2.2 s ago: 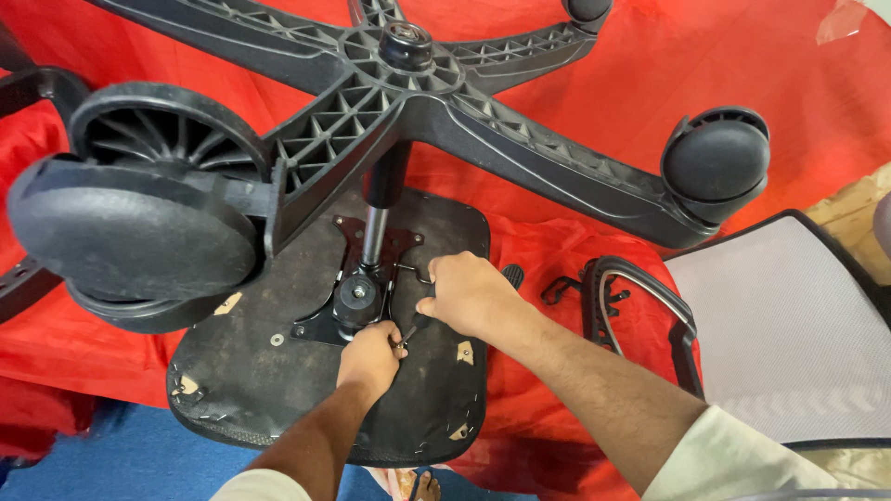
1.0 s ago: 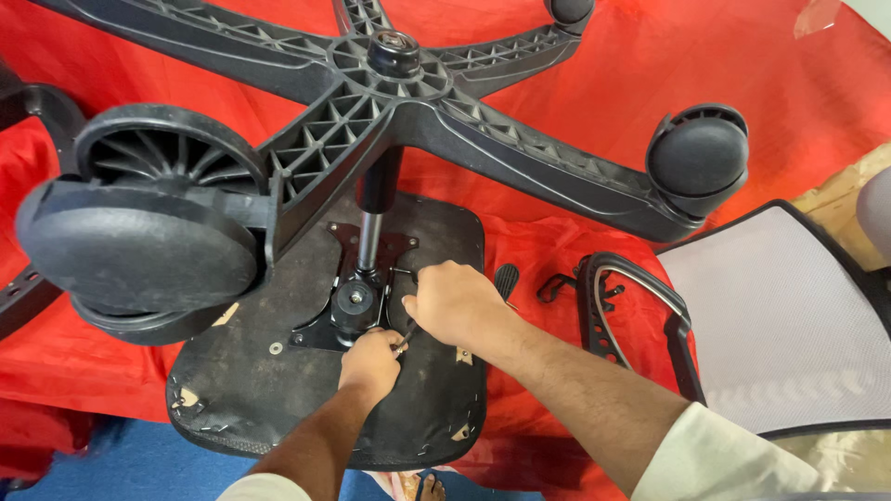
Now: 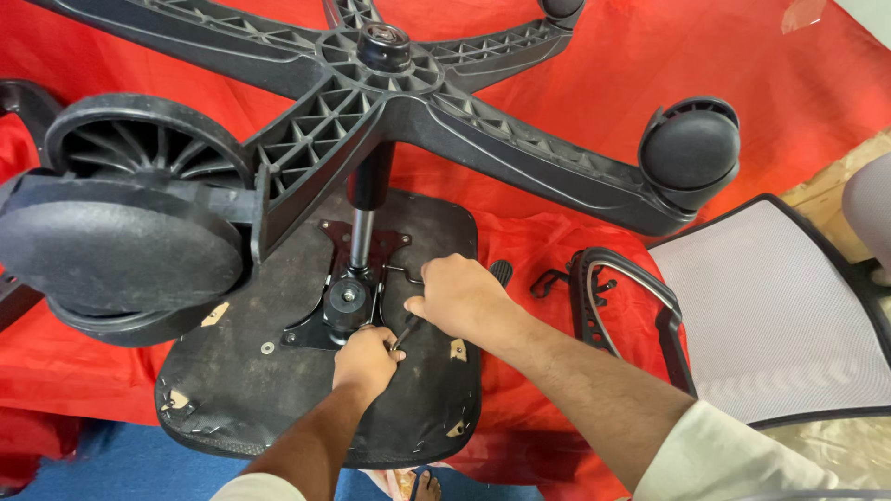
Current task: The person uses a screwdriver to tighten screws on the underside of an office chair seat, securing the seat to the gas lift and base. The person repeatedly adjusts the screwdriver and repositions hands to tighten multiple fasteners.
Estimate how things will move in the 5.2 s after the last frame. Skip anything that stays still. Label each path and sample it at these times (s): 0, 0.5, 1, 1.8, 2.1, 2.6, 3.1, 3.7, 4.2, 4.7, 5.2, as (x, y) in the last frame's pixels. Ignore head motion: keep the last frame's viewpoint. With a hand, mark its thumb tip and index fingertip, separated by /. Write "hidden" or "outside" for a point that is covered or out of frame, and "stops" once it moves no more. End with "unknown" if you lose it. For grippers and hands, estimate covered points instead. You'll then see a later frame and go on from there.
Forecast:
right hand: (413, 307)/(435, 294) (411, 304)/(432, 283) (409, 301)/(428, 292) (402, 309)/(413, 275) (404, 301)/(429, 291) (407, 306)/(423, 286) (405, 303)/(417, 289) (401, 301)/(417, 297) (397, 306)/(415, 305) (399, 312)/(416, 298) (408, 318)/(409, 298)

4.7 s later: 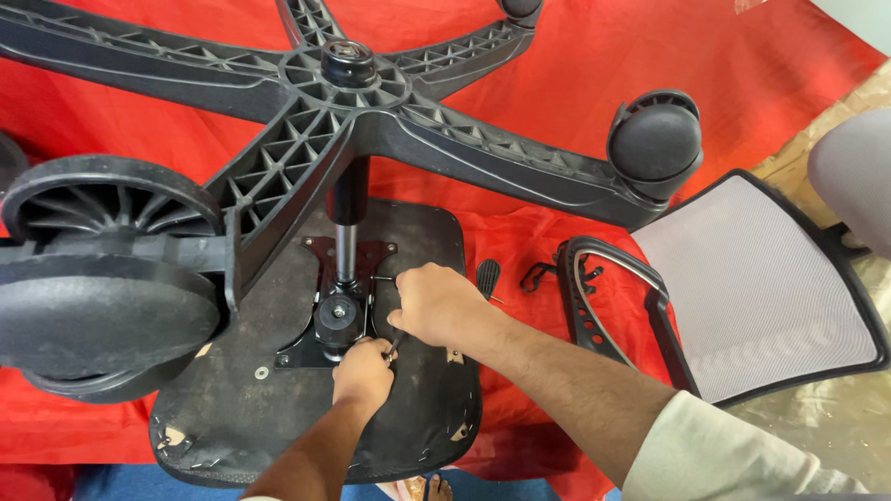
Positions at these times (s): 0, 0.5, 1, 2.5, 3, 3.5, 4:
right hand: (396, 322)/(411, 305) (405, 327)/(404, 306) (413, 316)/(401, 292) (393, 327)/(407, 302) (388, 323)/(414, 307) (400, 317)/(420, 302) (399, 317)/(419, 301)

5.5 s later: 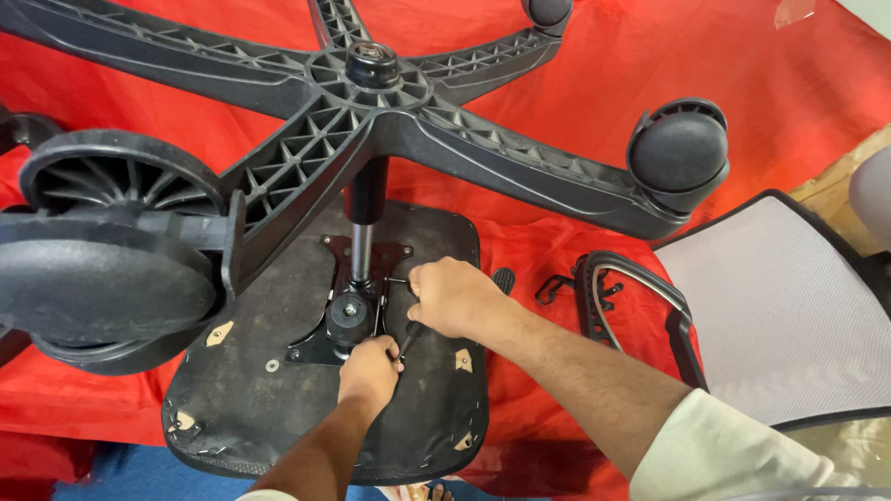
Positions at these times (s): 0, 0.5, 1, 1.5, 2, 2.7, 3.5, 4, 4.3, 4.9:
black-handled screwdriver: (414, 327) (415, 325) (418, 327) (416, 325) (413, 327) (416, 331) (418, 327) (421, 324) (429, 327) (437, 325)
right hand: (414, 316)/(425, 300) (416, 318)/(425, 297) (425, 320)/(425, 297) (422, 321)/(423, 298) (419, 321)/(424, 302) (410, 306)/(429, 301) (420, 321)/(418, 291) (426, 322)/(416, 287) (423, 315)/(435, 302) (437, 322)/(442, 291)

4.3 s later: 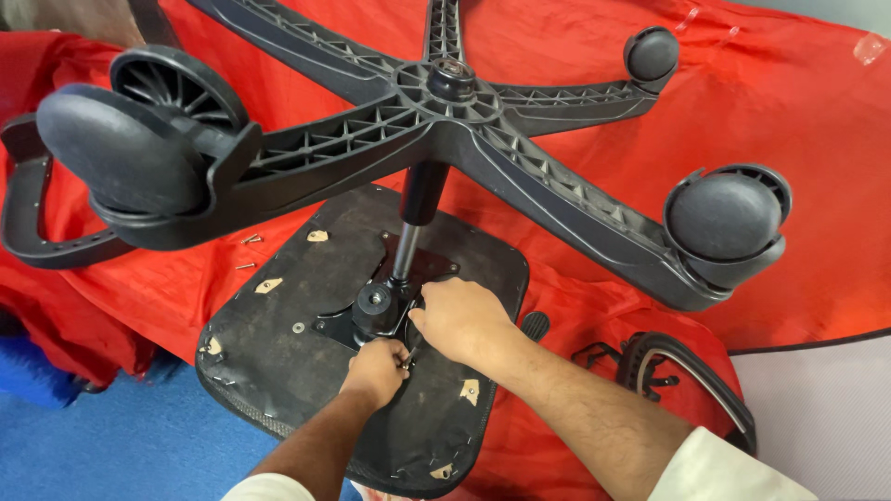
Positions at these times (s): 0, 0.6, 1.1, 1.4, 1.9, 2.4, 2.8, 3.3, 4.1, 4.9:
black-handled screwdriver: (419, 333) (427, 333) (418, 334) (409, 335) (402, 338) (396, 335) (398, 328) (399, 332) (404, 336) (406, 330)
left hand: (404, 376)/(406, 363) (401, 373)/(407, 362) (391, 369)/(397, 362) (383, 366)/(393, 363) (384, 370)/(387, 363) (386, 374)/(381, 361) (389, 371)/(386, 365) (386, 372)/(384, 364) (382, 368)/(384, 364) (390, 370)/(386, 364)
right hand: (417, 318)/(435, 313) (427, 330)/(444, 304) (418, 321)/(438, 313) (409, 331)/(420, 313) (406, 329)/(423, 313) (399, 326)/(410, 309) (396, 319)/(410, 295) (402, 322)/(414, 307) (404, 314)/(418, 312) (407, 321)/(415, 291)

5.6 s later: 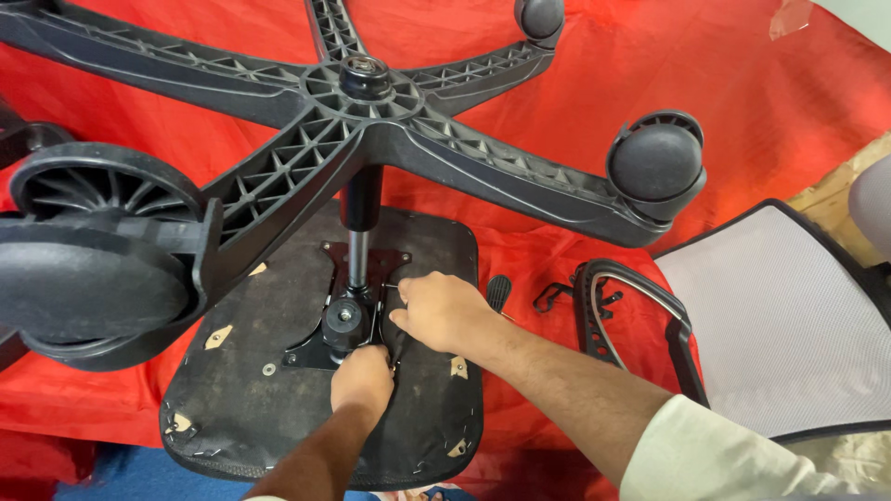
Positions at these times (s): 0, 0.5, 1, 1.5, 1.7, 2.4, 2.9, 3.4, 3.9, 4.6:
left hand: (388, 372)/(386, 369) (382, 369)/(390, 367) (393, 371)/(387, 364) (387, 359)/(392, 359) (393, 372)/(390, 363) (385, 363)/(393, 361) stops
right hand: (396, 316)/(410, 304) (394, 318)/(411, 307) (400, 314)/(412, 304) (391, 321)/(409, 305) (400, 320)/(403, 293) (399, 321)/(417, 306) (409, 316)/(428, 295) (415, 312)/(423, 288) (414, 319)/(412, 287) (412, 321)/(412, 295)

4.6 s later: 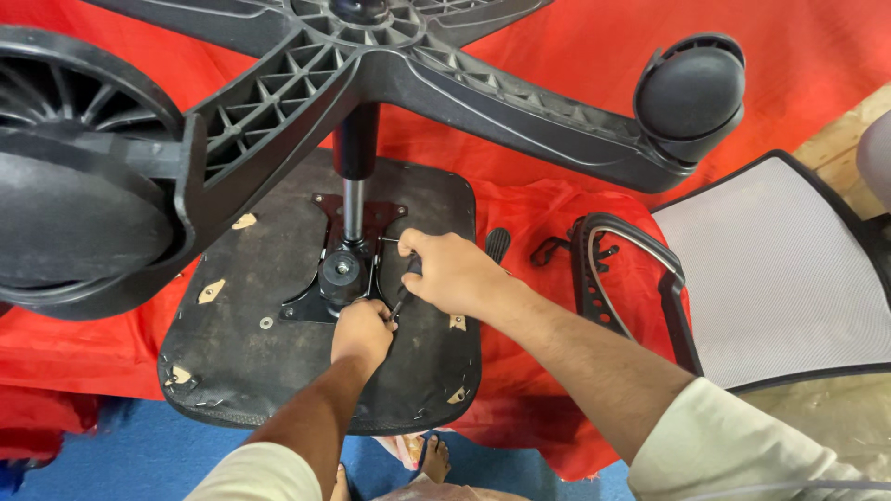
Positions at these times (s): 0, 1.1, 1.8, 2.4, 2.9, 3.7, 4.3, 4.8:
right hand: (408, 280)/(409, 255) (393, 277)/(398, 256) (389, 269)/(402, 263) (398, 287)/(404, 261) (389, 283)/(405, 265) (400, 268)/(413, 261) (396, 281)/(417, 263) (387, 284)/(410, 264)

